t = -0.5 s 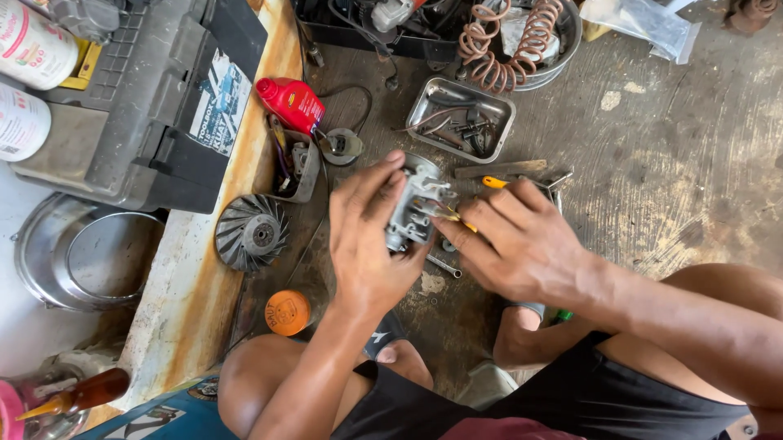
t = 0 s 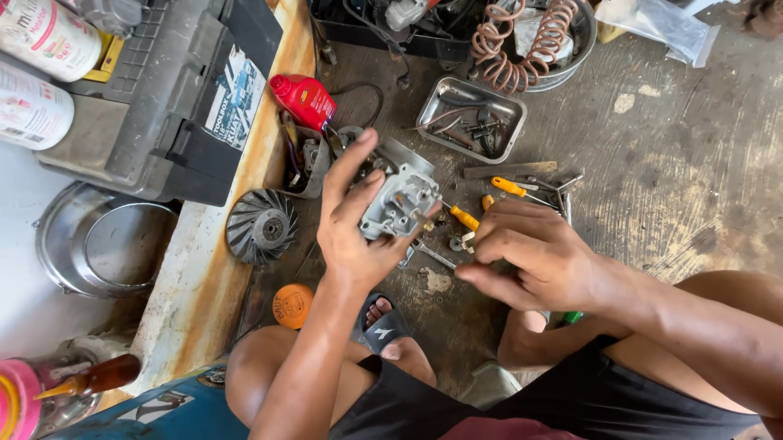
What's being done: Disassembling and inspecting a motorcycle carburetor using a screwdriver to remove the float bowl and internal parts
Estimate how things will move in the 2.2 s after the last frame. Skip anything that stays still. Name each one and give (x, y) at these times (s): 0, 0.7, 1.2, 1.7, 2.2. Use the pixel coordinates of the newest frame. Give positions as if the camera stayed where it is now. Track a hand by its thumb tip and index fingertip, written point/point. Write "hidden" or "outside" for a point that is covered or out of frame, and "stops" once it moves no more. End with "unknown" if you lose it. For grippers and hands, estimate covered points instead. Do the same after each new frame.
gray metal carburetor body: (398, 196) (425, 197) (429, 199) stops
small brass carburetor jet: (469, 238) (451, 227) (458, 223) (455, 232) (455, 230)
left hand: (435, 202)/(377, 174) (447, 199)/(424, 182) (456, 205)/(432, 180) (452, 201)/(427, 187) (453, 202)/(433, 185)
right hand: (459, 270)/(490, 268) (478, 259)/(450, 240) (466, 232)/(452, 224) (482, 243)/(468, 238) (465, 250)/(432, 226)

